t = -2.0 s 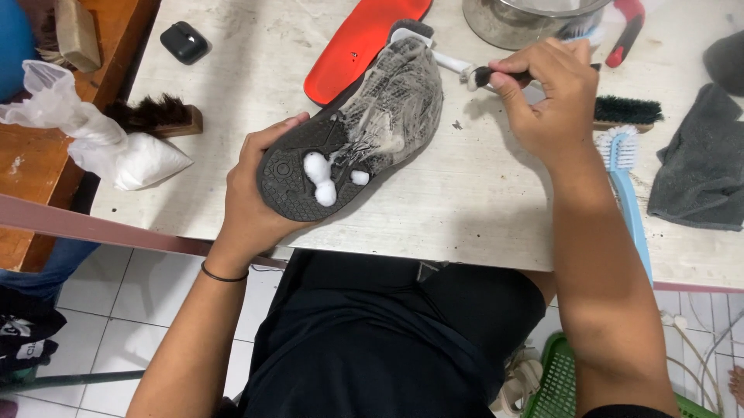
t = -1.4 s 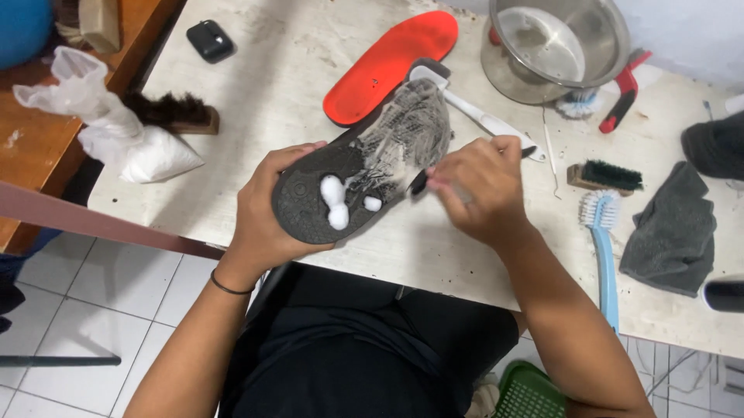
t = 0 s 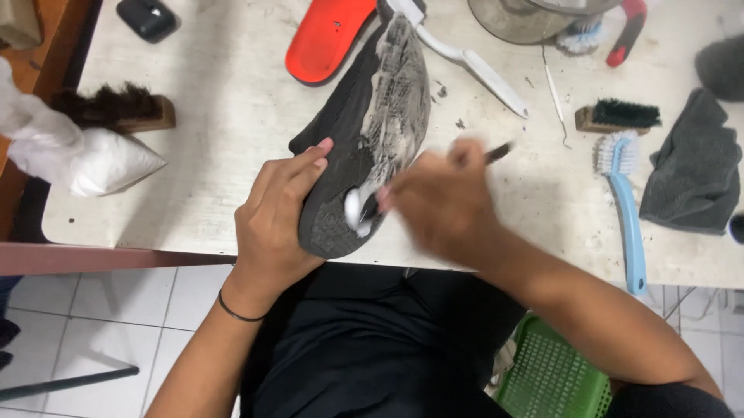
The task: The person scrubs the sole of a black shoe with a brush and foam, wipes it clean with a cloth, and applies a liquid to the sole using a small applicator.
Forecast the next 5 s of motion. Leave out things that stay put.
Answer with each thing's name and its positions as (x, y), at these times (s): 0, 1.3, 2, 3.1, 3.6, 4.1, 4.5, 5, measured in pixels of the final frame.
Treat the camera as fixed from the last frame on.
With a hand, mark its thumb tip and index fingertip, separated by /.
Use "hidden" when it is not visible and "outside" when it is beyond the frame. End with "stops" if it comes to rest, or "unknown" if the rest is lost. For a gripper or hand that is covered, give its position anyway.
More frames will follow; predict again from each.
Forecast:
black shoe with foamy sole: (366, 134) (377, 127) (378, 126) (370, 112) (374, 115) (375, 122) (377, 116) (368, 119)
small black-handled brush: (430, 182) (457, 147) (442, 157) (456, 94) (462, 109) (460, 110) (458, 98) (445, 112)
left hand: (344, 194)/(323, 166) (371, 189)/(336, 149) (374, 185)/(341, 143) (356, 170)/(330, 132) (357, 168)/(333, 128) (356, 169)/(332, 125) (356, 167)/(331, 124) (358, 178)/(322, 136)
right hand: (393, 181)/(383, 207) (411, 146)/(427, 149) (399, 168)/(402, 172) (399, 113)/(427, 130) (397, 126)/(420, 148) (399, 126)/(421, 141) (431, 143)/(420, 126) (413, 136)/(400, 148)

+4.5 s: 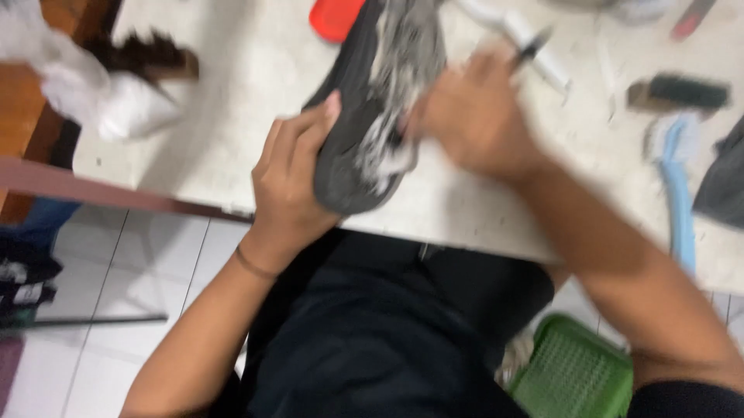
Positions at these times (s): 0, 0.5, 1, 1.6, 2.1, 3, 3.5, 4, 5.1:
small black-handled brush: (471, 84) (453, 97) (443, 118) (483, 84) (499, 71) (551, 47) (565, 32) (525, 93) (422, 221)
left hand: (355, 151)/(329, 105) (357, 163)/(321, 117) (367, 157)/(328, 119) (380, 157)/(327, 109) (378, 175)/(303, 94) (358, 183)/(314, 119) (359, 184)/(317, 120) (375, 187)/(307, 112) (375, 202)/(323, 127)
right hand: (438, 131)/(429, 113) (416, 122)/(404, 134) (400, 131)/(405, 150) (418, 114)/(417, 145) (474, 70)/(470, 54) (564, 29)/(507, 24) (527, 40)/(507, 35) (505, 101)/(487, 88) (416, 212)/(413, 207)

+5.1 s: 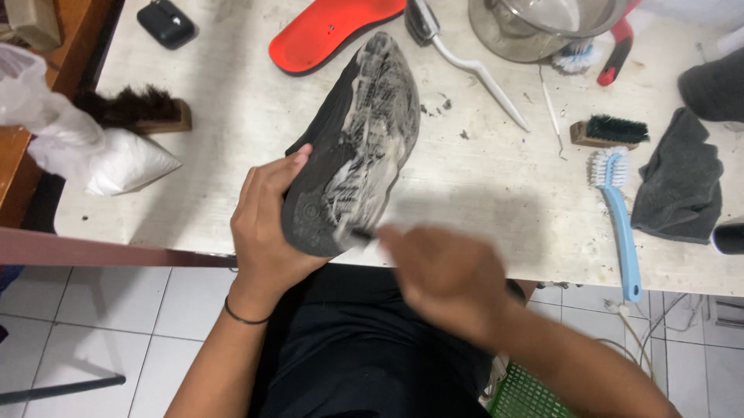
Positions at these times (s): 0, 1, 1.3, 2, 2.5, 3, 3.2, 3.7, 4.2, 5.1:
black shoe with foamy sole: (357, 145) (373, 152) (371, 158) (380, 160) (379, 156) (377, 152) (377, 159) (381, 153) stops
small black-handled brush: (401, 246) (429, 176) (422, 203) (435, 182) (430, 181) (417, 202) (419, 184) (418, 188) (393, 261) (427, 222)
left hand: (359, 231)/(306, 164) (370, 217)/(336, 179) (368, 219)/(333, 182) (375, 213)/(341, 175) (376, 215)/(340, 179) (374, 217)/(335, 177) (377, 219)/(336, 180) (377, 215)/(338, 177) (381, 229)/(331, 174) (378, 227)/(332, 173)
right hand: (396, 238)/(392, 234) (407, 187)/(406, 175) (398, 196)/(394, 183) (402, 184)/(410, 172) (407, 169)/(415, 163) (405, 196)/(412, 195) (407, 181)/(417, 177) (391, 205)/(404, 210) (397, 253)/(372, 235) (408, 221)/(412, 216)

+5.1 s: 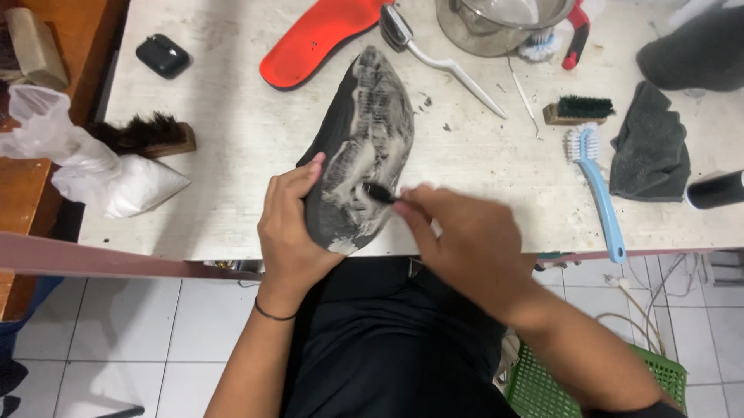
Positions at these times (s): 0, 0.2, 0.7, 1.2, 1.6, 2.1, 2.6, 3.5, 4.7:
black shoe with foamy sole: (360, 151) (359, 152) (363, 156) (366, 151) (373, 155) (366, 144) (362, 145) (348, 134) (356, 129)
small black-handled brush: (413, 210) (405, 193) (393, 241) (379, 214) (399, 224) (405, 225) (411, 223) (488, 88) (415, 191)
left hand: (368, 221)/(318, 174) (365, 217)/(322, 170) (363, 210)/(331, 163) (369, 217)/(326, 161) (378, 224)/(331, 163) (391, 216)/(325, 145) (394, 204)/(318, 147) (360, 199)/(303, 142) (355, 188)/(332, 150)
right hand: (395, 211)/(398, 207) (386, 188)/(391, 183) (378, 213)/(387, 212) (372, 216)/(366, 212) (379, 224)/(385, 215) (387, 227)/(396, 214) (395, 219)/(406, 214) (468, 81)/(476, 73) (404, 186)/(390, 183)

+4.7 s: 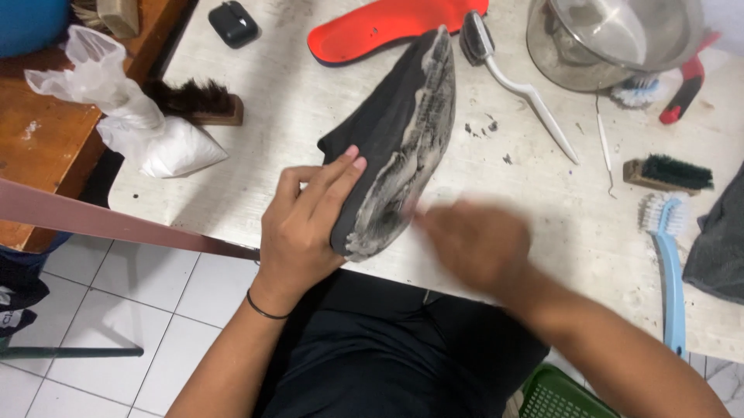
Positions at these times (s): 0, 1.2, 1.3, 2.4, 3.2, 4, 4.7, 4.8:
black shoe with foamy sole: (395, 143) (396, 152) (397, 147) (407, 158) (404, 144) (412, 151) (409, 165) (410, 163)
small black-handled brush: (442, 223) (459, 207) (448, 219) (452, 248) (463, 244) (450, 243) (475, 245) (473, 251)
left hand: (379, 203)/(364, 159) (382, 209)/(372, 169) (383, 208)/(370, 166) (404, 224)/(365, 158) (434, 220)/(383, 140) (432, 231)/(364, 151) (421, 237)/(354, 163) (421, 239)/(353, 165)
right hand: (431, 215)/(417, 208) (442, 197)/(445, 194) (429, 211)/(427, 201) (438, 251)/(431, 238) (441, 248)/(469, 278) (434, 244)/(432, 233) (455, 243)/(453, 230) (447, 246)/(443, 234)

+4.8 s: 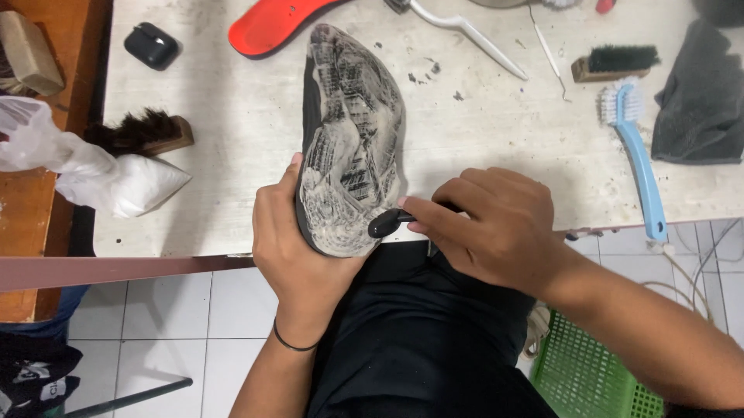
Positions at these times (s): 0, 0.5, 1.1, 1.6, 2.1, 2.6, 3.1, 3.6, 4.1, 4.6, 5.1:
black shoe with foamy sole: (352, 142) (356, 146) (347, 143) (343, 138) (350, 150) (337, 144) (324, 138) (326, 146) stops
small black-handled brush: (439, 210) (458, 216) (440, 226) (444, 213) (499, 91) (510, 29) outside outside outside outside outside
left hand: (388, 214)/(295, 162) (394, 216)/(301, 166) (383, 213)/(287, 163) (377, 206)/(284, 159) (378, 220)/(285, 164) (315, 227)/(273, 144) (298, 221)/(253, 129) (303, 224)/(259, 137) stops
right hand: (414, 213)/(406, 202) (416, 220)/(431, 214) (408, 223)/(422, 225) (405, 225)/(417, 220) (448, 88)/(485, 106) (495, 34)/(510, 3) (494, 15)/outside outside outside outside outside

